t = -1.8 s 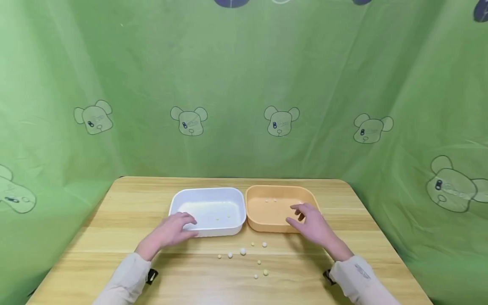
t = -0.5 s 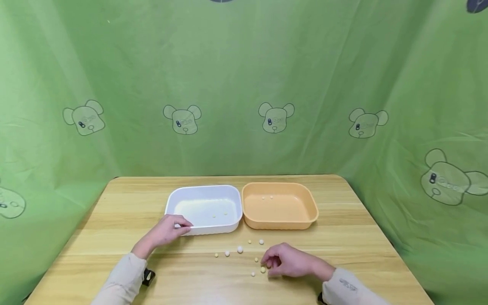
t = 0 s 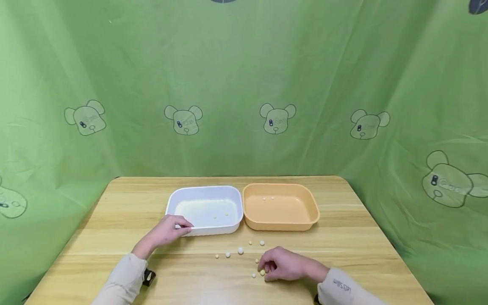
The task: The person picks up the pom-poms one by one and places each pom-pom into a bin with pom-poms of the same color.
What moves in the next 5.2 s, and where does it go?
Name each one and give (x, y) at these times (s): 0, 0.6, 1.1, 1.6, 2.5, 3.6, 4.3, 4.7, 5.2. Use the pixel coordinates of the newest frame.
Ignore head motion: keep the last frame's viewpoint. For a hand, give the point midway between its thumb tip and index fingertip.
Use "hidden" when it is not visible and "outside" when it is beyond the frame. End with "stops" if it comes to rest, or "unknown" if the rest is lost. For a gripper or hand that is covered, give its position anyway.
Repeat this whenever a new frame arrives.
large yellow pom-pom: (262, 272) (264, 274) (266, 274) (266, 265) (257, 235) (235, 213) (233, 206) (233, 203) (233, 202)
right hand: (273, 273) (275, 274) (278, 274) (278, 266) (268, 236) (247, 213) (246, 207) (246, 204) (246, 202)

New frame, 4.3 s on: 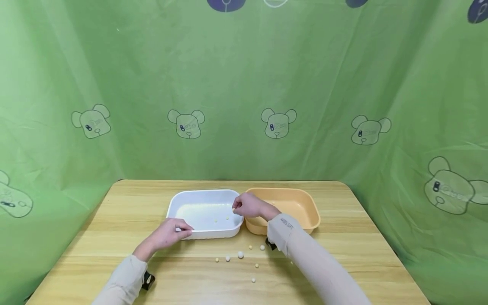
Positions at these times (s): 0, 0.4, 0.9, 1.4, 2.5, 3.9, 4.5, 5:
small yellow pom-pom: (256, 265) (256, 265) (256, 265) (256, 265) (256, 265) (257, 266) (257, 263) (261, 256)
right hand: (246, 211) (247, 207) (246, 205) (248, 205) (269, 251) (268, 266) (269, 263) (273, 255)

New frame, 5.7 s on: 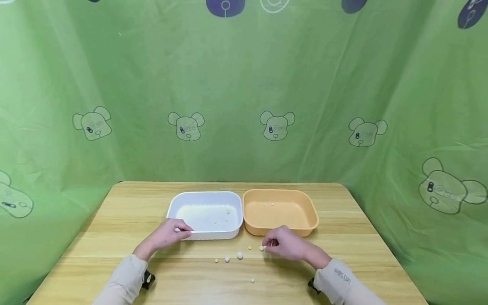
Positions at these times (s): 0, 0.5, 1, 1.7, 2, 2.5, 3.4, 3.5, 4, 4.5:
small yellow pom-pom: (264, 247) (265, 240) (264, 233) (257, 225) (254, 222) (244, 218) (231, 212) (231, 212) (226, 210) (222, 207)
right hand: (276, 247) (276, 240) (275, 233) (268, 225) (265, 222) (255, 217) (243, 211) (242, 212) (239, 211) (235, 206)

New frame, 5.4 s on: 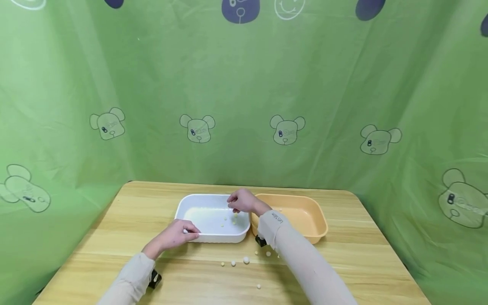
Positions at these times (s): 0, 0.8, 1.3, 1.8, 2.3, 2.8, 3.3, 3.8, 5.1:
right hand: (240, 204) (254, 213) (263, 229) (268, 241) (268, 249) (269, 252) (268, 254) (268, 257) (271, 250)

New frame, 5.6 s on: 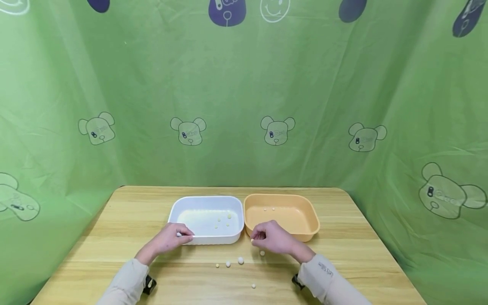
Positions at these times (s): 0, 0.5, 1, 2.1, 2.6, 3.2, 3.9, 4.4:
small yellow pom-pom: (252, 240) (248, 230) (243, 221) (229, 212) (224, 209) (221, 207) (214, 207) (210, 210)
right hand: (263, 240) (260, 231) (254, 222) (242, 213) (237, 208) (233, 207) (226, 206) (226, 205)

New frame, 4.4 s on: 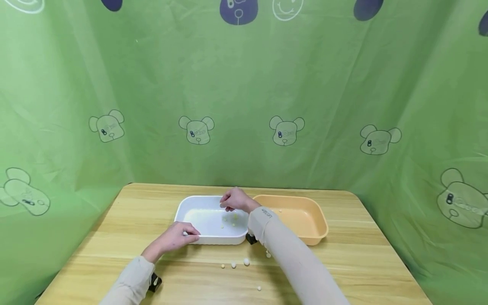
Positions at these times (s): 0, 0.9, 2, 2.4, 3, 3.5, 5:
small yellow pom-pom: (217, 209) (209, 214) stops
right hand: (233, 204) (239, 207) (243, 250) (239, 258) (236, 262) stops

